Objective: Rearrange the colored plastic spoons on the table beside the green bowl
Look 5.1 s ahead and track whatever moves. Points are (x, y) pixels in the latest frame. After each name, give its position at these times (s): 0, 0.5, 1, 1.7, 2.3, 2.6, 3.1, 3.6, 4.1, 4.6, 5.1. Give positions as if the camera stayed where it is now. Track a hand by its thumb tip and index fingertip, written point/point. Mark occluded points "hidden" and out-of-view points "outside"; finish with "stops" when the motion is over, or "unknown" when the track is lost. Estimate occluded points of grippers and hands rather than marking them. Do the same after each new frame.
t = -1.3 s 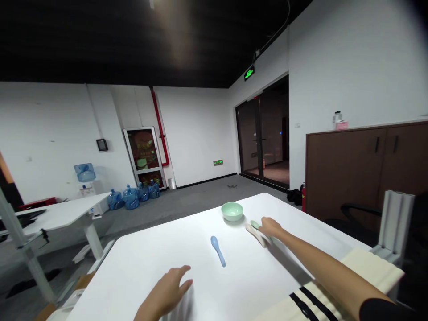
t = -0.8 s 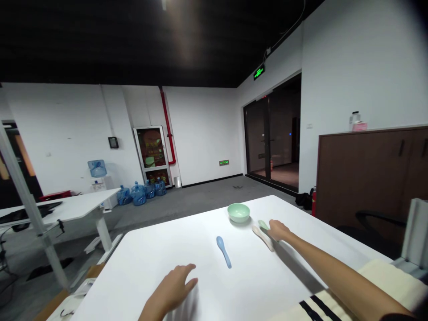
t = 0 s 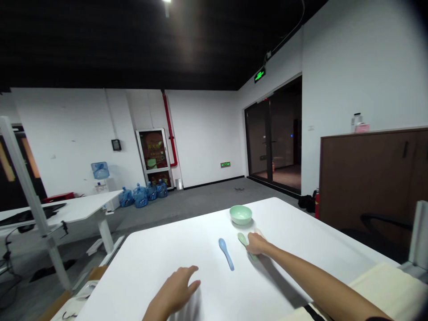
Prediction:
beige plastic spoon: (260, 234) (260, 234) (260, 234) (260, 234) (260, 234) (253, 224) (246, 214) (242, 217) stops
right hand: (251, 250)/(251, 246) (249, 230)/(250, 223) (259, 239)/(259, 223) (259, 240)/(259, 224) (264, 236)/(269, 235) unknown

